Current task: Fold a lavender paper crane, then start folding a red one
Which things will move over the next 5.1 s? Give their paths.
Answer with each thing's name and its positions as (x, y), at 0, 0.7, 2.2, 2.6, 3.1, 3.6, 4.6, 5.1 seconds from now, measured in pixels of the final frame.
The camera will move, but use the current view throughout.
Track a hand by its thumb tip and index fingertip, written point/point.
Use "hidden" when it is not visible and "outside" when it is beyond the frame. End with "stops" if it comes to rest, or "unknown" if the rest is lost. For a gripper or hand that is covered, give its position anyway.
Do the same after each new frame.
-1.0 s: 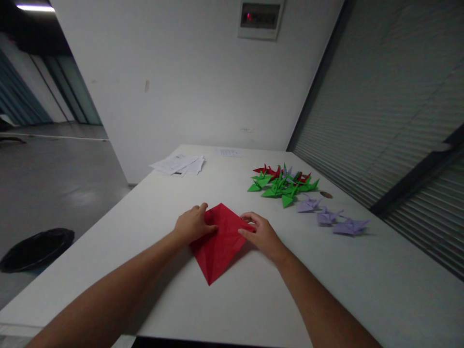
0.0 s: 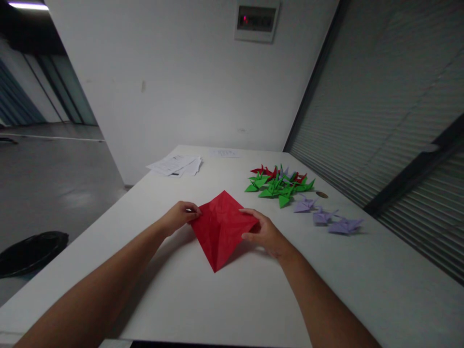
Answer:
creased red square paper: (221, 226) (218, 224) (216, 213) (213, 211) (217, 212) (222, 212) (225, 218) (223, 221)
left hand: (200, 216)/(200, 216) (207, 211)/(209, 201) (198, 203)/(204, 201) (195, 201)/(200, 199) (201, 203)/(205, 200) (206, 204)/(210, 201) (218, 211)/(221, 208) (220, 212)/(226, 214)
right hand: (243, 237)/(241, 211) (240, 235)/(236, 228) (247, 212)/(249, 207) (233, 232)/(240, 199) (241, 228)/(237, 218) (247, 222)/(243, 218) (246, 222)/(243, 215) (235, 226)/(243, 205)

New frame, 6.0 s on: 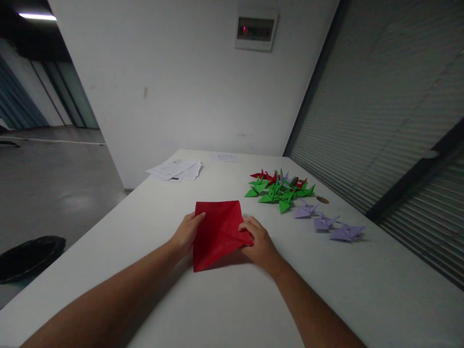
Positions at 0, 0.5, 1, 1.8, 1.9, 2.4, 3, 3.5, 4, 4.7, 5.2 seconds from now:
creased red square paper: (219, 232) (218, 232) (222, 234) (223, 235) (224, 236) (226, 236) (224, 232) (228, 223) (226, 236) (223, 233) (224, 232)
left hand: (209, 214)/(212, 213) (200, 217)/(198, 214) (188, 229)/(201, 223) (203, 229)/(200, 228) (205, 229)/(200, 229) (208, 228)/(202, 228) (206, 226)/(202, 217) (198, 223)/(202, 212) (210, 233)/(209, 224) (207, 231)/(209, 222) (204, 231)/(213, 225)
right hand: (243, 242)/(239, 235) (248, 239)/(238, 235) (251, 238)/(242, 234) (247, 236)/(244, 236) (246, 235)/(244, 236) (243, 229)/(254, 209) (245, 233)/(248, 212) (241, 229)/(246, 216) (241, 230)/(249, 209) (240, 240)/(236, 225) (241, 239)/(237, 224)

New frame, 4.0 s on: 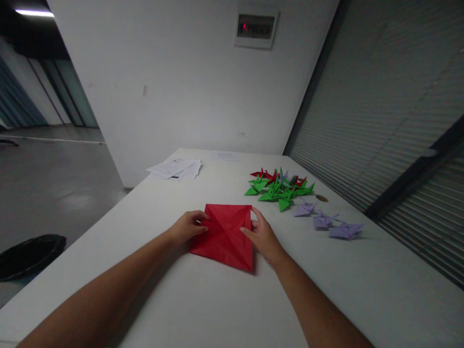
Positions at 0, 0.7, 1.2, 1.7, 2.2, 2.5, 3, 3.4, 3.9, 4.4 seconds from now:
creased red square paper: (225, 233) (223, 230) (224, 229) (223, 223) (223, 221) (225, 226) (225, 226) (228, 226) (225, 233) (221, 244)
left hand: (210, 230)/(209, 221) (207, 228)/(209, 220) (204, 228)/(213, 222) (206, 219)/(205, 210) (205, 216)/(203, 205) (209, 221)/(206, 208) (209, 221)/(207, 209) (212, 231)/(212, 205) (206, 232)/(210, 211) (202, 238)/(214, 221)
right hand: (241, 227)/(249, 207) (239, 237)/(236, 222) (241, 235)/(236, 221) (242, 228)/(242, 216) (242, 228)/(242, 215) (242, 228)/(242, 214) (242, 228)/(242, 214) (244, 224)/(250, 204) (249, 222)/(245, 214) (249, 241)/(238, 231)

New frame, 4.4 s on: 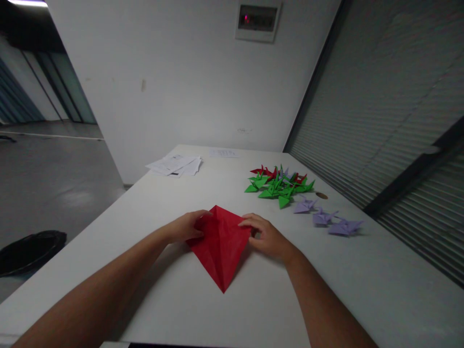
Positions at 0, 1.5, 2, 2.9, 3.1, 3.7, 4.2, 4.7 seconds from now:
creased red square paper: (220, 241) (223, 229) (220, 237) (224, 231) (225, 231) (225, 238) stops
left hand: (201, 235)/(214, 218) (203, 214)/(199, 202) (206, 221)/(208, 216) (193, 240)/(208, 209) (196, 244)/(212, 215) (207, 236)/(211, 233) (212, 230)/(216, 230) (212, 230)/(217, 218)

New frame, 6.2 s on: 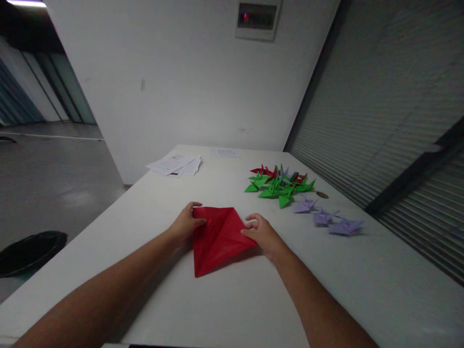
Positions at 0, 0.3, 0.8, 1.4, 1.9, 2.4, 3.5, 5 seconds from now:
creased red square paper: (220, 237) (217, 222) (226, 222) (222, 222) (223, 223) (223, 222) (222, 219) (227, 222)
left hand: (209, 221)/(202, 206) (204, 210)/(194, 200) (199, 203)/(194, 203) (208, 217)/(204, 209) (208, 217)/(204, 211) (207, 216)/(207, 210) (208, 218)/(203, 209) (213, 227)/(210, 200)
right hand: (240, 230)/(247, 221) (242, 220)/(251, 216) (245, 218)/(251, 207) (242, 221)/(249, 215) (240, 225)/(239, 216) (243, 224)/(242, 213) (242, 223)/(244, 214) (243, 225)/(243, 210)

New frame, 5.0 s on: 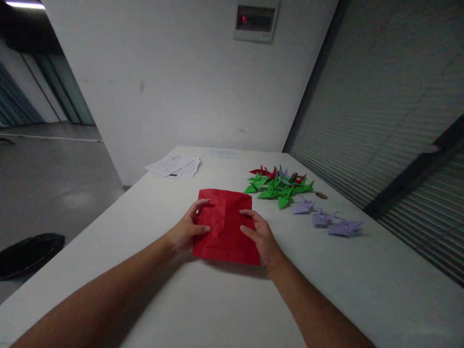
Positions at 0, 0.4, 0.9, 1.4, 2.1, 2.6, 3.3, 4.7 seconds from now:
creased red square paper: (225, 224) (226, 226) (226, 226) (225, 224) (226, 222) (221, 247) (228, 235) (227, 225)
left hand: (211, 230)/(209, 203) (211, 228)/(209, 203) (212, 227)/(209, 204) (215, 229)/(213, 206) (215, 237)/(215, 204) (200, 248)/(213, 208) (196, 204)/(204, 207) (210, 221)/(206, 211)
right hand: (241, 227)/(242, 213) (244, 240)/(241, 205) (243, 233)/(247, 200) (234, 235)/(241, 205) (236, 231)/(244, 206) (257, 217)/(252, 205) (247, 223)/(249, 211) (245, 223)/(248, 214)

